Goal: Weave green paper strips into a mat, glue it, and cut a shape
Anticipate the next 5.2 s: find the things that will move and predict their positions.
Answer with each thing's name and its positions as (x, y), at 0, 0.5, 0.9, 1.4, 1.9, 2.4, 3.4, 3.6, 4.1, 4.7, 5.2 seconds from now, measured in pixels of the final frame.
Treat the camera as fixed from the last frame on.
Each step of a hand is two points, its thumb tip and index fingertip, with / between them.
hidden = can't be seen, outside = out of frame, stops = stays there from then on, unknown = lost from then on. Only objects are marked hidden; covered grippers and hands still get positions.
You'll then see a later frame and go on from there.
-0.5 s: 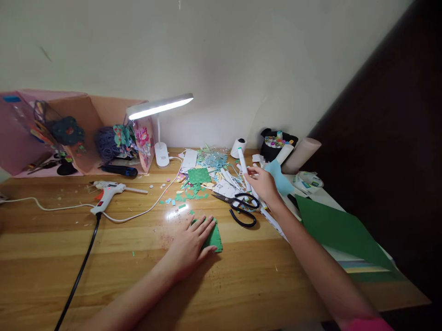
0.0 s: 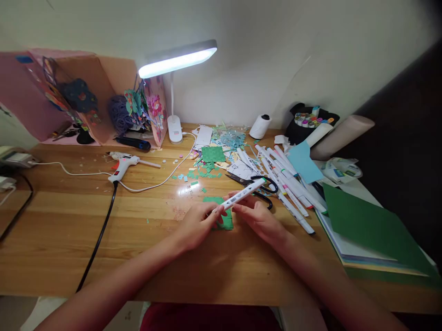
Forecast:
white marker with green end: (243, 193) (239, 208) (252, 211) (283, 266) (240, 198) (247, 201) (246, 197) (248, 198) (252, 195) (252, 195) (257, 195)
left hand: (223, 206)/(224, 221) (216, 204)/(225, 190) (227, 218)/(220, 214) (244, 302)/(218, 325) (233, 227)/(225, 216) (230, 228)/(227, 221) (230, 227)/(227, 223) (230, 228)/(227, 223) (233, 230)/(228, 224) (232, 232)/(230, 225) (232, 234)/(230, 227)
right hand: (233, 206)/(229, 195) (235, 212)/(229, 216) (235, 225)/(225, 207) (295, 243)/(282, 246) (221, 197)/(219, 190) (217, 198)/(224, 202) (218, 196)/(225, 202) (221, 193)/(229, 201) (225, 194)/(234, 202) (225, 197)/(235, 203) (230, 198)/(240, 204)

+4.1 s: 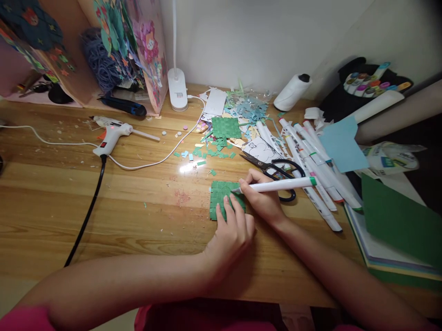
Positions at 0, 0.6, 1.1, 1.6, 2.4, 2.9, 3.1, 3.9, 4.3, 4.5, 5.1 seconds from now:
white marker with green end: (278, 185) (277, 185) (284, 186) (283, 186) (271, 192) (268, 193) (267, 194) (262, 195) (269, 194) (278, 190) (278, 191)
left hand: (245, 221)/(239, 213) (244, 224)/(241, 215) (245, 227)/(242, 218) (251, 229)/(242, 219) (255, 232)/(244, 220) (250, 230)/(244, 221) (250, 231)/(244, 223) (255, 234)/(245, 223) (256, 233)/(244, 222) (252, 231)/(243, 222) (251, 235)/(249, 224)
right hand: (239, 180)/(251, 191) (239, 183)/(252, 192) (246, 185)/(258, 194) (245, 188)/(258, 196) (229, 185)/(240, 196) (228, 186)/(237, 197) (227, 187)/(236, 196) (222, 196)/(232, 202) (229, 194)/(241, 201) (236, 187)/(249, 198) (238, 188)/(251, 201)

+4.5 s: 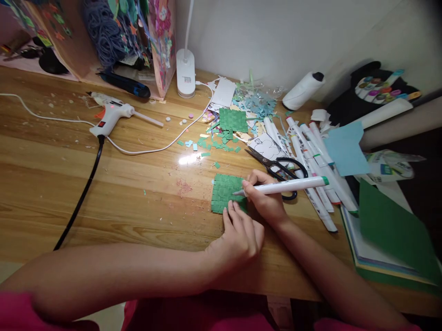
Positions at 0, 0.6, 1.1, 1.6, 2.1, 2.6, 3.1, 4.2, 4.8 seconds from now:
white marker with green end: (285, 187) (284, 188) (275, 192) (274, 190) (278, 189) (282, 188) (302, 181) (288, 192) (290, 191)
left hand: (252, 225)/(244, 216) (251, 230)/(249, 219) (253, 231)/(249, 220) (265, 236)/(249, 216) (262, 236)/(248, 218) (265, 238)/(248, 220) (260, 238)/(248, 220) (255, 232)/(249, 218) (255, 232)/(248, 219)
right hand: (241, 181)/(253, 193) (243, 182)/(255, 195) (233, 187)/(244, 200) (235, 193)/(247, 201) (238, 192)/(252, 201) (242, 188)/(256, 198) (259, 173)/(270, 188) (248, 184)/(259, 197) (252, 180)/(262, 194)

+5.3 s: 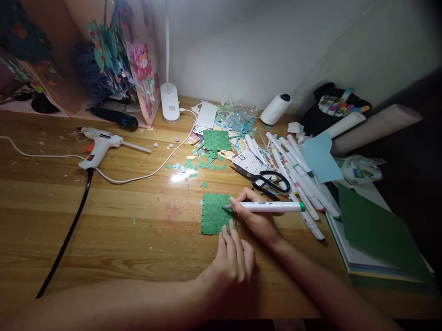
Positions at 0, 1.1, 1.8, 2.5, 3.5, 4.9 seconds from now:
white marker with green end: (267, 207) (278, 212) (256, 210) (264, 211) (256, 221) (257, 218)
right hand: (231, 199)/(240, 209) (238, 198)/(244, 206) (222, 208)/(227, 206) (227, 200)/(235, 205) (221, 212)/(227, 213) (220, 216)/(228, 218)

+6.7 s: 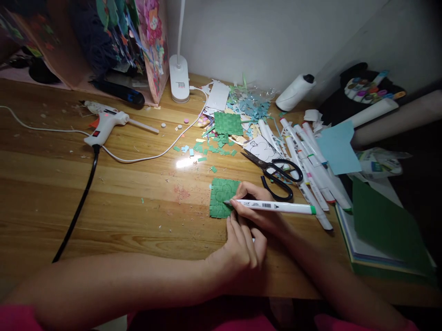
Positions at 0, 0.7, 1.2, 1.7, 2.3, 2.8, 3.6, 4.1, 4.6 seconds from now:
white marker with green end: (272, 206) (271, 203) (283, 195) (277, 197) (281, 195) (304, 197) (317, 214) (321, 243) (283, 258)
white marker cap: hidden hidden hidden hidden hidden hidden (214, 233) (225, 231) (229, 252)
left hand: (255, 244)/(250, 226) (256, 244)/(251, 227) (253, 239)/(250, 223) (254, 244)/(251, 227) (253, 243)/(250, 224) (251, 242)/(248, 225) (223, 238)/(222, 230) (238, 240)/(228, 242) (236, 260)/(228, 267)
right hand: (231, 201)/(239, 205) (232, 206)/(241, 208) (241, 197)/(250, 201) (235, 202)/(247, 207) (241, 193)/(252, 201) (257, 184)/(261, 191) (274, 197)/(253, 193) (277, 235)/(270, 231) (248, 261)/(251, 252)

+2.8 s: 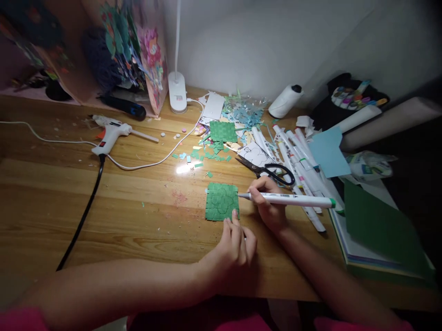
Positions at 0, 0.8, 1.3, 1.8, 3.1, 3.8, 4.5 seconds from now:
green woven paper mat: (222, 202) (222, 202) (222, 202) (222, 202) (222, 202) (220, 184) (211, 176)
white marker with green end: (290, 200) (299, 214) (302, 241) (270, 255) hidden hidden hidden
black scissors: (266, 172) (266, 172) (266, 172) (266, 172) (262, 174) (269, 187) (243, 226)
white marker cap: hidden (209, 234) (218, 232) (220, 250) hidden hidden hidden
left hand: (245, 243)/(242, 227) (216, 238)/(216, 232) (230, 240)/(221, 243) (226, 257)/(220, 265) (211, 205)/(207, 184) (221, 187)/(217, 182) (214, 177)/(209, 173)
right hand: (248, 187)/(253, 194) (261, 199)/(243, 196) (262, 234)/(257, 231) (238, 259)/(241, 250) (272, 184)/(270, 175) (286, 179)/(253, 190) (257, 225)/(227, 235)

